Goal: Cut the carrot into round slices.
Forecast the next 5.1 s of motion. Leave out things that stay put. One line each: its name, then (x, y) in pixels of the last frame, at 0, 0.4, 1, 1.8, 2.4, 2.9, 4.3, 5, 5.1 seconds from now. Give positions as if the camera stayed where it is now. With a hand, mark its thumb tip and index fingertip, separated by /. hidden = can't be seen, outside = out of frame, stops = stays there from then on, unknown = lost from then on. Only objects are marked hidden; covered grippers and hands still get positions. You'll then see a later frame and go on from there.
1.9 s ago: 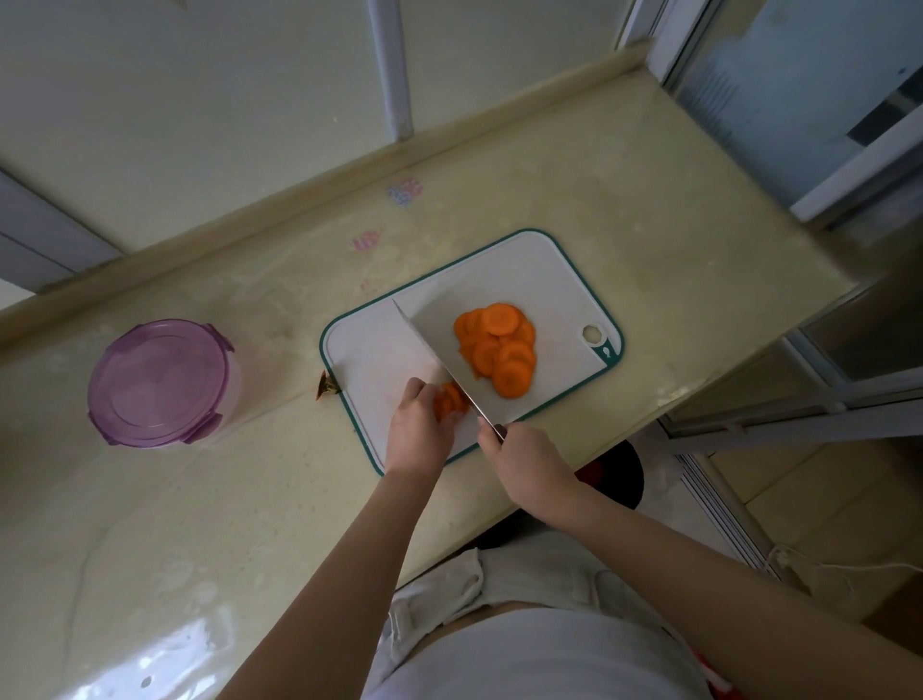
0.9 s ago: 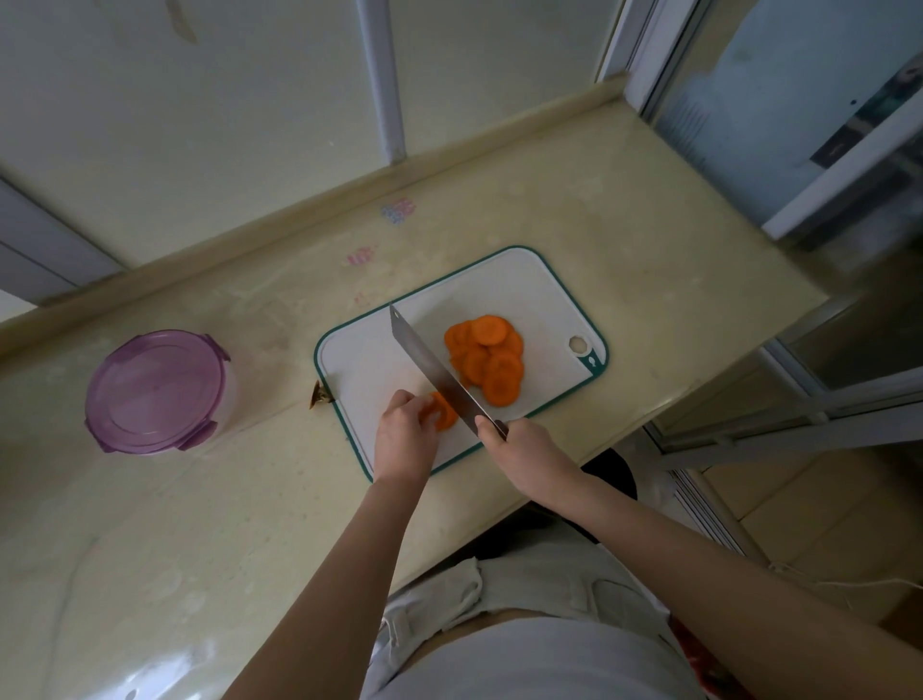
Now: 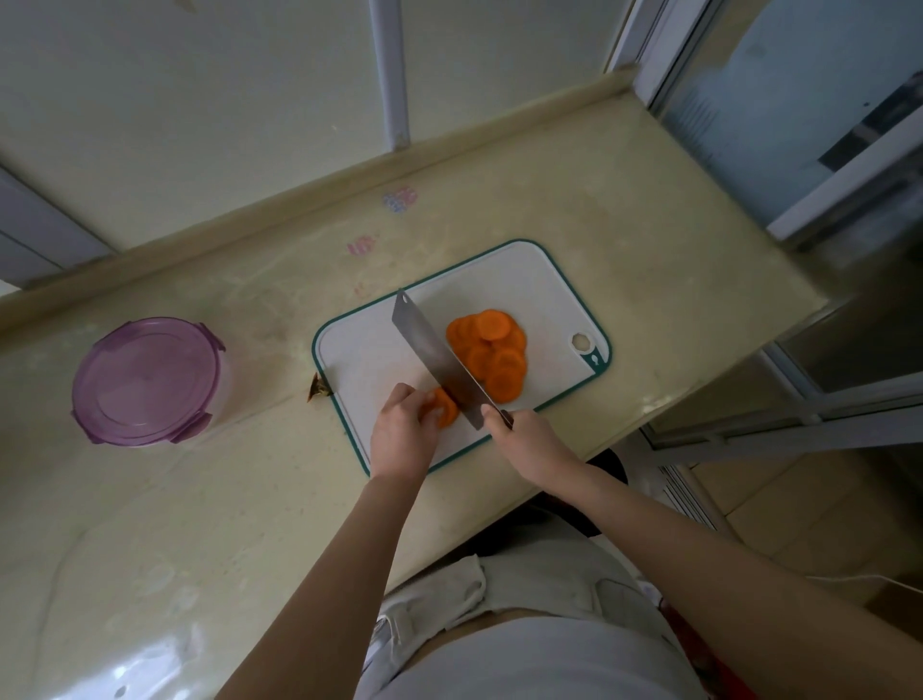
cleaver with brown handle: (450, 372) (451, 374) (441, 385) (448, 373) (441, 385) (439, 382) (428, 387) (423, 378) (424, 377)
right hand: (480, 408)/(502, 447) (480, 413)/(504, 455) (463, 425)/(487, 464) (479, 413)/(502, 453) (468, 418)/(494, 462) (469, 421)/(496, 459) (457, 420)/(480, 457) (456, 419)/(483, 455) (460, 419)/(487, 455)

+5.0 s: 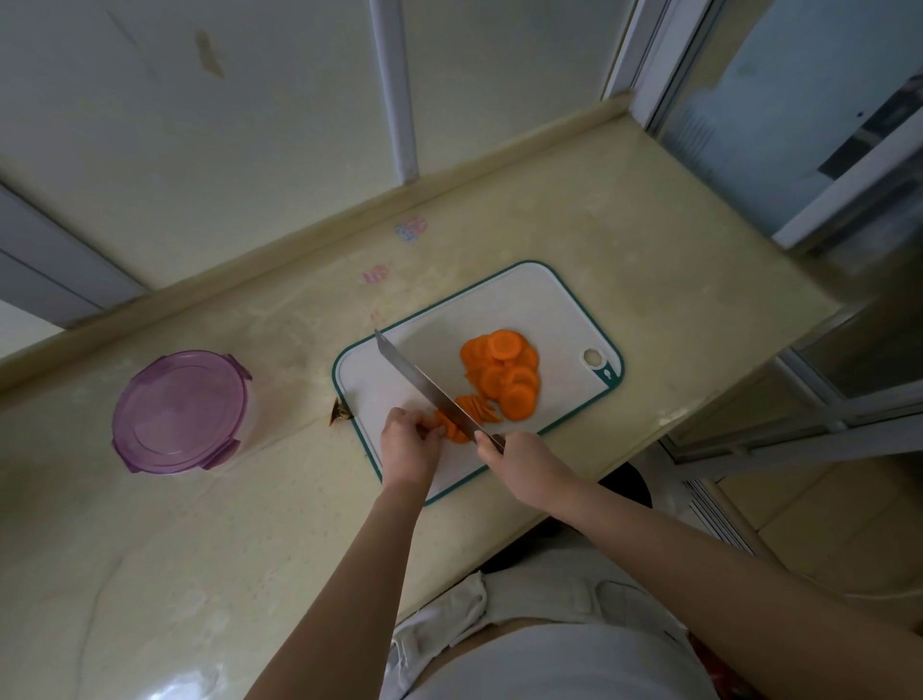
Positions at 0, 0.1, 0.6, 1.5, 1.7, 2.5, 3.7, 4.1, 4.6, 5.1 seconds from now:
cleaver with brown handle: (440, 398) (441, 398) (455, 395) (467, 388) (464, 387) (450, 407) (454, 407) (445, 410) (450, 407) (433, 422)
right hand: (473, 437)/(501, 472) (477, 437)/(505, 472) (481, 430)/(508, 471) (494, 416)/(515, 454) (486, 419)/(512, 460) (476, 442)/(498, 483) (482, 445)/(502, 487) (471, 450)/(495, 492) (481, 442)/(504, 480) (468, 460)/(496, 491)

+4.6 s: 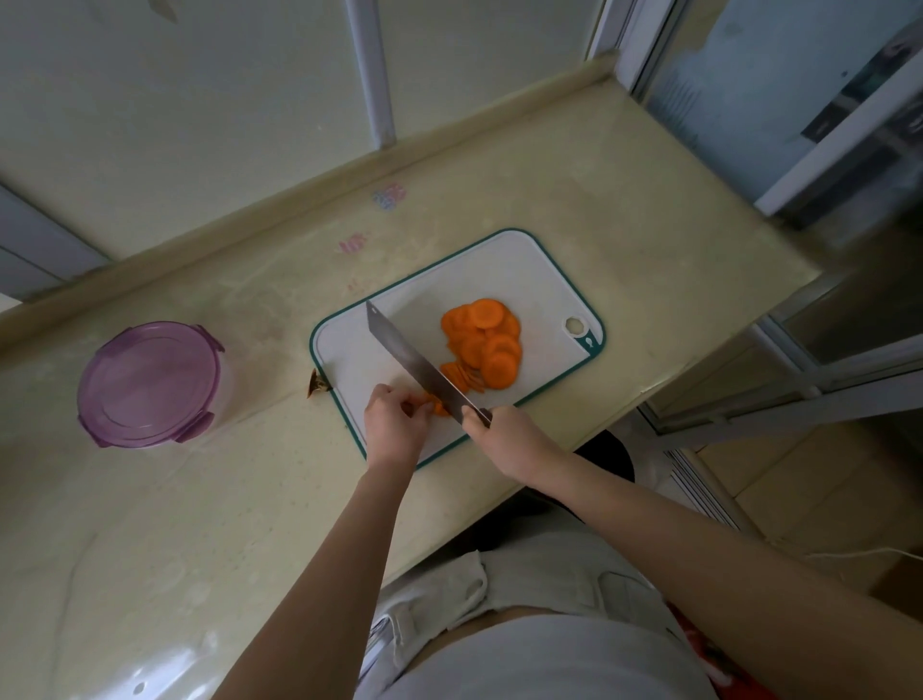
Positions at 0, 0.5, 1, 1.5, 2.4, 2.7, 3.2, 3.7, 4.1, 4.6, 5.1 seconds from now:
cleaver with brown handle: (430, 375) (412, 391) (427, 352) (426, 379) (429, 370) (429, 347) (474, 332) (494, 313) (481, 309) (457, 333) (451, 326)
small stack of carrot pieces: (437, 401) (438, 394) (436, 397) (439, 394) (432, 403) (434, 399) (457, 379) (463, 369) (459, 385) (434, 394) (434, 395)
left hand: (424, 403)/(425, 401) (420, 400)/(423, 403) (425, 401)/(420, 401) (418, 401)/(419, 401) (417, 404)/(422, 404) (416, 402)/(418, 402) (434, 364)/(441, 349) (472, 395)/(476, 389) (452, 350)/(449, 317) (436, 399)/(430, 367) (386, 391)/(398, 388)
right hand: (461, 410)/(484, 446) (449, 428)/(476, 457) (456, 391)/(485, 428) (456, 418)/(474, 455) (455, 401)/(477, 437) (455, 387)/(479, 422) (500, 375)/(526, 404) (512, 362)/(535, 391) (492, 358)/(518, 388) (472, 379)/(496, 406) (469, 366)/(488, 407)

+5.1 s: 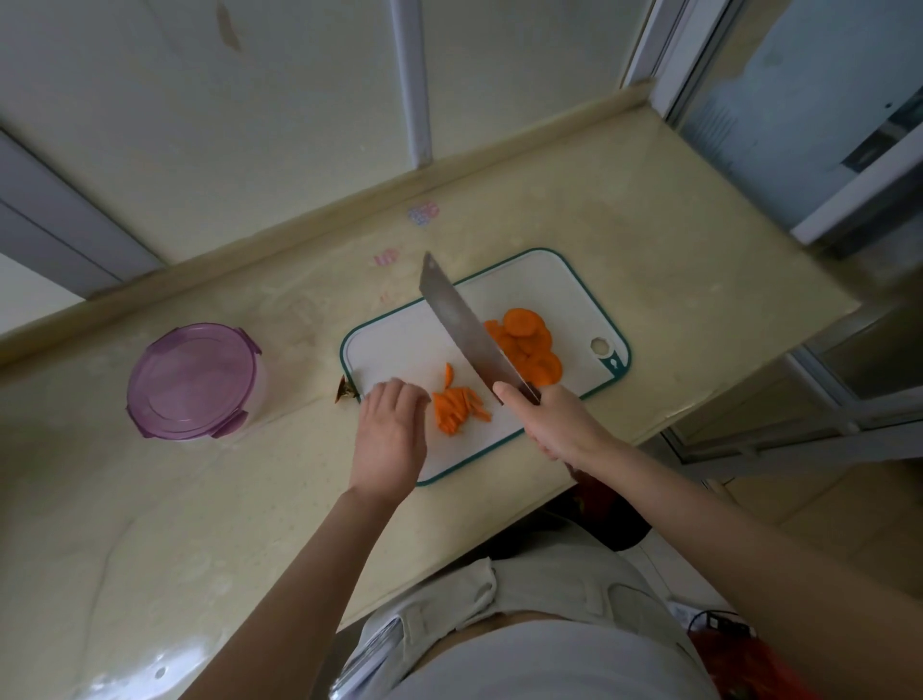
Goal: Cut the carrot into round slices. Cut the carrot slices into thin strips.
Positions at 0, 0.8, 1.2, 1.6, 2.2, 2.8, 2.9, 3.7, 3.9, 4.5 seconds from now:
cleaver with brown handle: (477, 341) (447, 453) (452, 463) (466, 411) (484, 359) (475, 352) (476, 357) (504, 358) (494, 362) (495, 359)
small stack of carrot pieces: (457, 407) (456, 399) (466, 401) (451, 425) (460, 405) (459, 405) (456, 405) (470, 396) stops
left hand: (411, 400)/(423, 398) (438, 385)/(447, 386) (483, 410)/(483, 407) (419, 337)/(439, 333) (435, 365)/(445, 352) (426, 383)/(437, 373) (425, 389)/(425, 378) (463, 402)/(451, 383) (469, 397)/(456, 385) (473, 397)/(463, 382)
right hand: (494, 381)/(510, 422) (492, 477)/(528, 455) (492, 483)/(520, 457) (499, 440)/(536, 442) (511, 393)/(525, 433) (507, 393)/(516, 437) (510, 399)/(520, 443) (534, 403)/(540, 450) (527, 406)/(534, 452) (528, 406)/(532, 452)

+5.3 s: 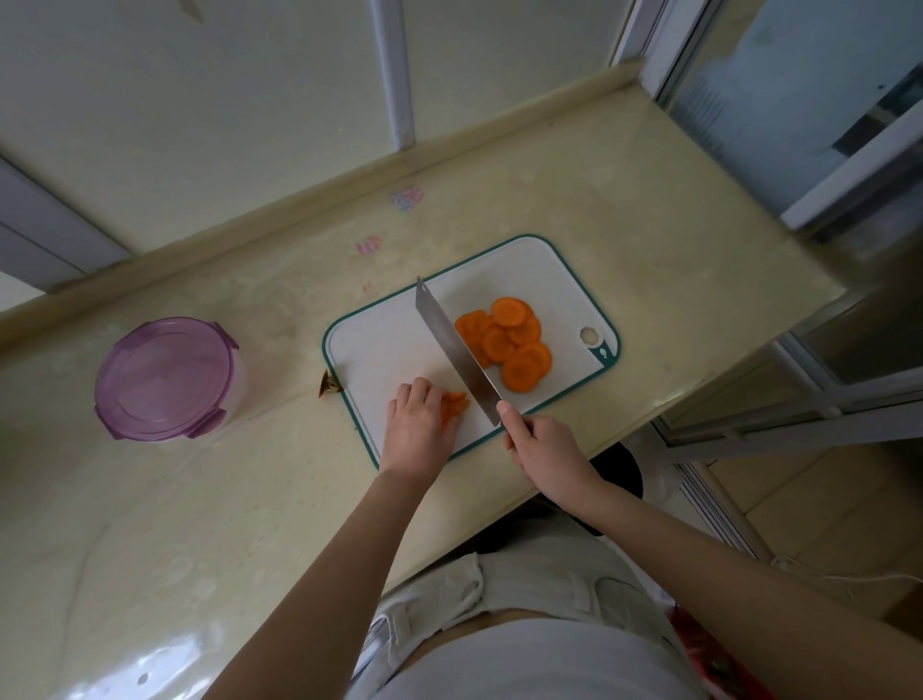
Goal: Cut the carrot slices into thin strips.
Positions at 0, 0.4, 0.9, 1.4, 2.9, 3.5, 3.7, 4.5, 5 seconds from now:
cleaver with brown handle: (466, 364) (450, 372) (453, 366) (448, 369) (445, 370) (444, 367) (445, 374) (442, 356) (431, 376)
small stack of carrot pieces: (453, 406) (456, 407) (459, 406) (455, 408) (451, 411) (446, 411) (442, 414) (439, 412) (430, 417)
left hand: (457, 406)/(444, 390) (448, 416)/(446, 412) (448, 418)/(447, 414) (447, 418)/(446, 413) (448, 415)/(444, 408) (446, 409)/(441, 404) (445, 409)/(440, 404) (450, 412)/(439, 399) (444, 420)/(431, 403)
right hand: (495, 402)/(509, 452) (479, 404)/(505, 455) (487, 399)/(507, 449) (475, 408)/(494, 449) (471, 404)/(493, 453) (476, 399)/(503, 449) (474, 402)/(501, 451) (469, 390)/(496, 441) (460, 411)/(486, 459)

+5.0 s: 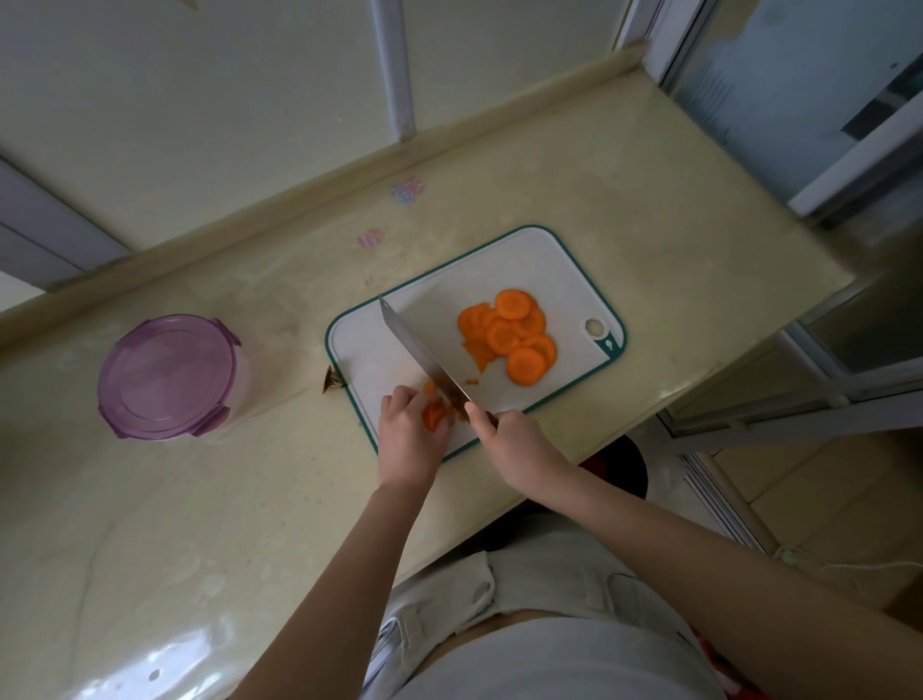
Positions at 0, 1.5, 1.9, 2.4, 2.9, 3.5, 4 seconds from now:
left hand: (449, 414)/(436, 397) (432, 406)/(421, 379) (434, 434)/(420, 406) (432, 424)/(407, 399) (429, 425)/(421, 409) (429, 422)/(422, 407) (429, 414)/(414, 399)

